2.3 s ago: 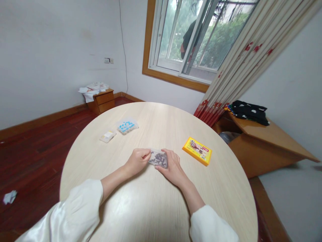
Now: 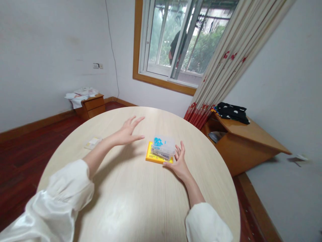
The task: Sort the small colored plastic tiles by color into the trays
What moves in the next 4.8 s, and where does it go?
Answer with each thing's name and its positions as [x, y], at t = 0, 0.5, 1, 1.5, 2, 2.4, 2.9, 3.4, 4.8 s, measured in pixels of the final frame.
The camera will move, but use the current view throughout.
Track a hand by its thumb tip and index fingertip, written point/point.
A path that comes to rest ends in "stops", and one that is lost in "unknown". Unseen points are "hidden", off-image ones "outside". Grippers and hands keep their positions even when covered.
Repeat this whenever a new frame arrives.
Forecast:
clear plastic case for brown tiles: [162, 154] [161, 155] [161, 155] [163, 154] [181, 151] [174, 151] stops
clear plastic case for blue tiles: [163, 143] [163, 143] [163, 143] [164, 144] [182, 142] stops
clear plastic case for white tiles: [164, 149] [164, 149] [164, 149] [164, 149] [182, 146] stops
small clear case with white label: [93, 143] [104, 134] [162, 138] [163, 138] [183, 136] [182, 135] [182, 135] [182, 135] [148, 147]
yellow hinged plastic box: [159, 155] [159, 156] [159, 156] [161, 156] [178, 152] stops
left hand: [143, 137]/[143, 117] [105, 136]/[104, 127] [160, 143]/[166, 136] [153, 163]/[153, 152] [168, 147]/[165, 140] [134, 159]/[129, 145] [133, 159]/[133, 148] [109, 144]/[114, 138] [143, 138]/[146, 134]
right hand: [163, 163]/[182, 142] [161, 163]/[179, 142] [161, 163]/[178, 142] [179, 150]/[195, 143] [191, 154]/[198, 148] [149, 164]/[151, 149] [148, 164]/[151, 150] [190, 146]/[182, 148] [152, 146]/[150, 143]

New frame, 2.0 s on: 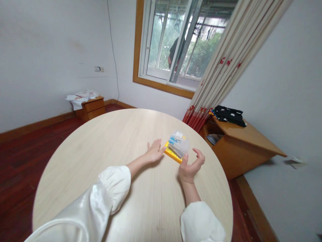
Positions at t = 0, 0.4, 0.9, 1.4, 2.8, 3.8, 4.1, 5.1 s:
clear plastic case for brown tiles: [176, 151] [168, 150] stops
small clear case with white label: [179, 136] [178, 136] [178, 136] [178, 136] [145, 147] [143, 142] [132, 137] [112, 131]
left hand: [165, 147]/[162, 141] [131, 159]/[127, 145] [130, 159]/[131, 148] [107, 144]/[112, 139] [141, 139]/[143, 135] [139, 139]/[141, 137] [125, 133]/[125, 130] [114, 134]/[114, 132]
right hand: [186, 154]/[193, 148] [146, 164]/[148, 149] [145, 164]/[148, 150] [184, 146]/[177, 148] [149, 146]/[147, 144] [151, 145]/[155, 139] [151, 144]/[150, 141] [173, 142]/[178, 134]

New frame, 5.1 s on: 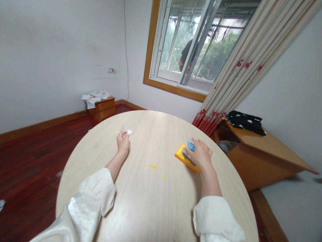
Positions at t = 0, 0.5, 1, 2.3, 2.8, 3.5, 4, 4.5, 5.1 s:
clear plastic case for blue tiles: [193, 147] [184, 138] [157, 150] [160, 153] [163, 151] [160, 147] [160, 149] [147, 138] [145, 128]
left hand: [127, 135]/[128, 133] [144, 132]/[145, 131] unknown
right hand: [187, 147]/[192, 139] [179, 140]/[184, 131] [158, 146]/[154, 141] [170, 147]/[169, 149] [170, 147]/[169, 147] [166, 147]/[165, 144] [169, 147]/[166, 145] [179, 145]/[176, 140] unknown

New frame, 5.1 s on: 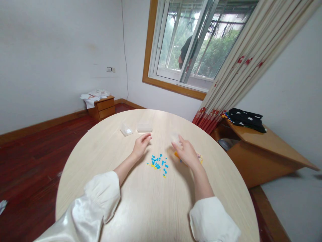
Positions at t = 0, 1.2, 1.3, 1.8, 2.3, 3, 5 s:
clear plastic case for brown tiles: [193, 156] [193, 156] [193, 156] [193, 156] [193, 156] [193, 156] [159, 148]
clear plastic case for white tiles: hidden [158, 150] [158, 150] [162, 152] [169, 154] [153, 142] [159, 135]
left hand: [150, 137]/[150, 136] [154, 137]/[155, 133] [154, 137]/[155, 133] [164, 158]/[170, 143] [166, 168]/[176, 157] [149, 146]/[149, 140] [155, 140]/[158, 136]

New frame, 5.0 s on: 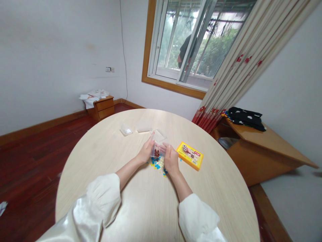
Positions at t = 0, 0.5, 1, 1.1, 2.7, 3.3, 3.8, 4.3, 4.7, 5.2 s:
clear plastic case for brown tiles: [158, 148] [161, 149] [166, 155] [166, 154] [145, 137] stops
yellow hinged plastic box: [190, 155] [190, 155] [190, 155] [190, 155] [184, 152] [158, 146] [160, 144] [168, 147] [173, 150] [171, 144]
left hand: [155, 139]/[158, 136] [160, 146]/[162, 137] [163, 164]/[170, 155] [162, 163]/[170, 153] [148, 138]/[146, 137] [157, 149]/[161, 142] [150, 151]/[156, 142] [157, 158]/[162, 140] [157, 166]/[169, 142] [157, 156]/[164, 141]
right hand: [167, 144]/[160, 143] [174, 145]/[170, 147] unknown

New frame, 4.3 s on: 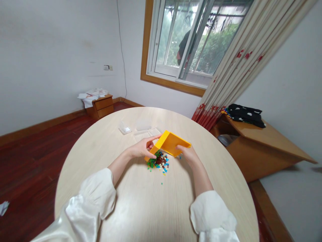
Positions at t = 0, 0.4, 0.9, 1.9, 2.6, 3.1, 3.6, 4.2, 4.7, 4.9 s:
yellow hinged plastic box: [167, 145] [171, 147] [169, 141] [195, 136] [208, 152] [205, 151] [198, 151] stops
pile of small colored plastic tiles: [158, 161] [158, 161] [158, 161] [158, 161] [158, 161] [158, 161] [158, 161] [154, 162] [153, 167] [156, 167]
left hand: [157, 156]/[162, 138] [157, 164]/[169, 140] [156, 154]/[163, 139] [153, 137]/[155, 133] [140, 139]/[142, 139] [139, 138]/[141, 139] [138, 138]/[142, 138] [143, 140]/[148, 141] [145, 151]/[149, 147] [148, 164]/[147, 149]
right hand: [176, 146]/[174, 143] [178, 146]/[177, 144] [181, 142]/[180, 139] [201, 138]/[202, 137] [215, 150]/[223, 151] [212, 153]/[220, 151] [185, 151]/[185, 148] [160, 151]/[163, 143] [163, 158]/[158, 155] [173, 162]/[177, 154]

